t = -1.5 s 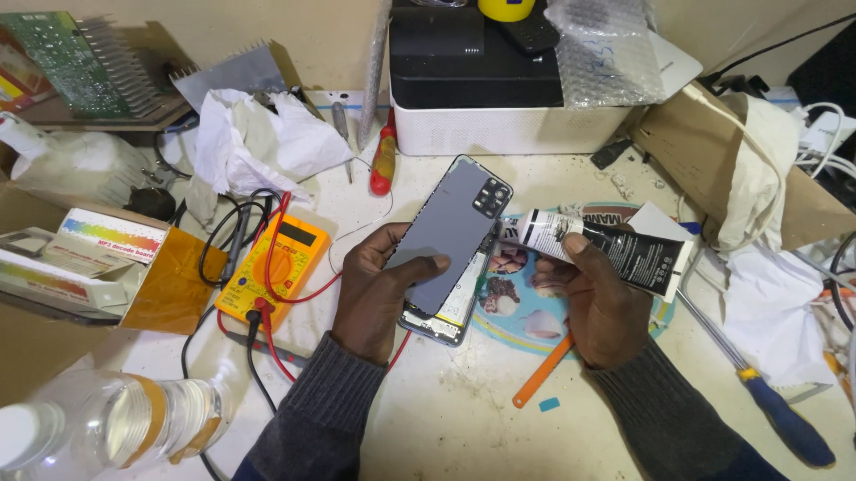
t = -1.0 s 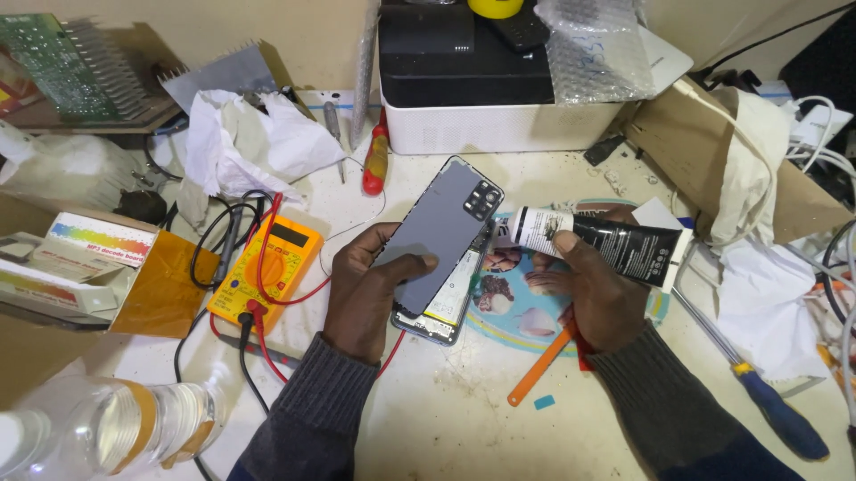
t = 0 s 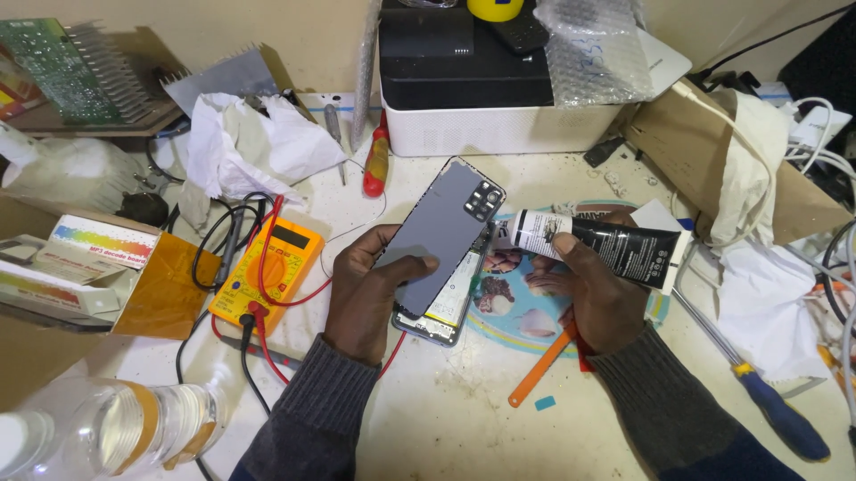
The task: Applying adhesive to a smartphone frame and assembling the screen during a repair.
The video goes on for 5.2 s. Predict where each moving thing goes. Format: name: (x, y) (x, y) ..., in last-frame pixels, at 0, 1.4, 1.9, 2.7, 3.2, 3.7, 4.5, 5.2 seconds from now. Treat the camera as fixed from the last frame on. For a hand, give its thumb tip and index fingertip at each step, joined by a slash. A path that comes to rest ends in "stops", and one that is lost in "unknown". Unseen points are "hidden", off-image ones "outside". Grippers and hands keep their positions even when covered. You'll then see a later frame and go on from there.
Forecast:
right hand: (558, 236)/(583, 238) (560, 240)/(583, 240) (559, 236)/(581, 236) (569, 228)/(588, 227) (574, 232)/(590, 227) (572, 231)/(587, 219) (576, 228)/(594, 227) (578, 227)/(591, 227)

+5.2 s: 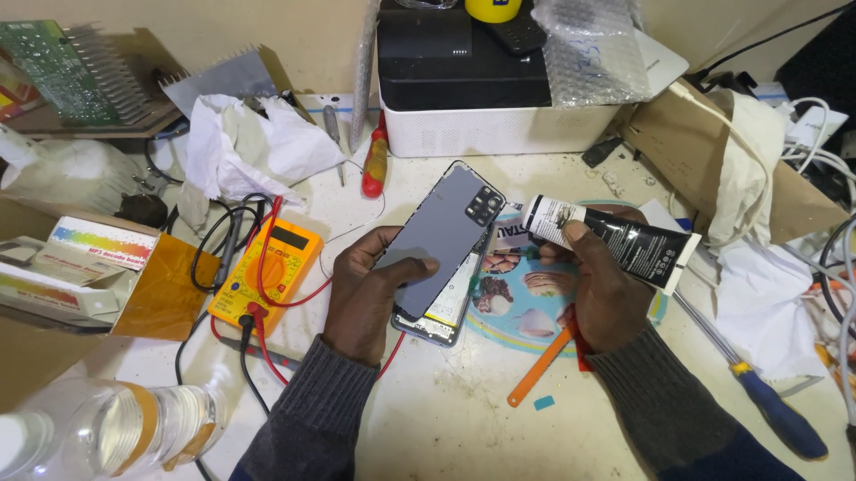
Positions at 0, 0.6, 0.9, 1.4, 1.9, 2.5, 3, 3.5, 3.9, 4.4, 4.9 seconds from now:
grey phone back cover: (441, 239) (440, 240) (416, 224) (376, 236) (387, 247) stops
black and white adhesive tube: (610, 239) (609, 239) (624, 243) (705, 221) (551, 269) (435, 291) (498, 305) (547, 346) (544, 335) (555, 355) (544, 342)
small white tube cap: hidden hidden hidden hidden hidden hidden hidden (593, 238) (595, 289) (588, 325) (578, 310)
left hand: (437, 265)/(427, 241) (437, 265)/(427, 241) (420, 254)/(406, 228) (378, 258)/(350, 211) (449, 245)/(464, 249) (467, 259)/(456, 252) (512, 297)/(522, 299) (564, 339)/(571, 333) (556, 331)/(568, 284) (578, 358)/(564, 320) (571, 357)/(539, 314)
right hand: (577, 226)/(590, 227) (578, 228)/(595, 227) (594, 234)/(610, 229) (680, 198)/(663, 202) (523, 292)/(544, 235) (611, 256)/(575, 241) (601, 256)/(582, 251) (599, 245)/(596, 237) (608, 295)/(591, 279) (607, 313)/(579, 320) (571, 308)/(587, 334)

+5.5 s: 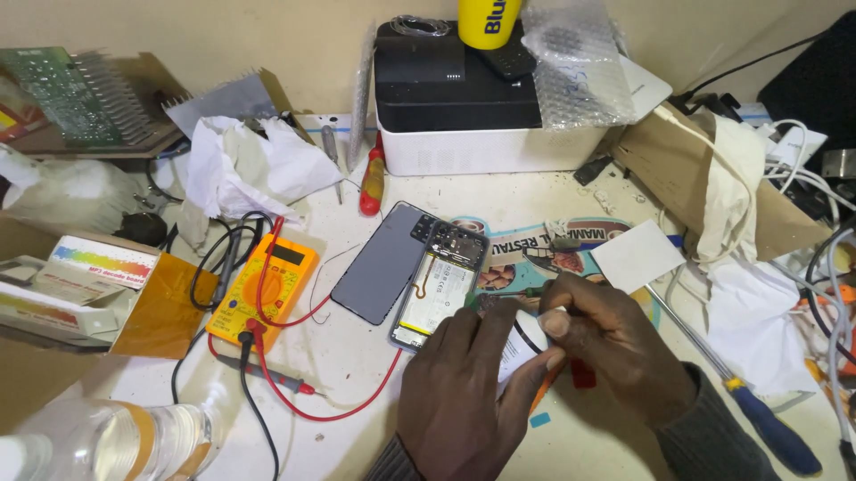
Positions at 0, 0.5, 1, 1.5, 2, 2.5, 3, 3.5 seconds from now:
grey phone back cover: (383, 262) (383, 262) (387, 255) (384, 260) (388, 259) (390, 256) (376, 257) (375, 242)
black and white adhesive tube: (519, 347) (582, 303) (601, 297) (621, 291) (621, 291) (621, 291) (621, 291) hidden
opened smartphone body: (439, 287) (439, 287) (439, 287) (417, 311) (448, 295) (464, 289) (451, 298) (456, 283)
small white tube cap: (558, 310) (591, 207) hidden hidden hidden hidden hidden hidden
left hand: (553, 355)/(519, 303) (508, 332)/(477, 279) (388, 284)/(354, 230) (376, 279)/(349, 232) (381, 280)/(349, 234) (389, 286)/(336, 233) (361, 273)/(358, 255) (347, 246)/(368, 212)
right hand: (549, 314)/(554, 339) (596, 257)/(592, 236) (549, 272)/(571, 228) (416, 377)/(414, 239) (445, 356)/(454, 222) (458, 352)/(467, 224) (442, 361)/(445, 238) (555, 246)/(569, 216)

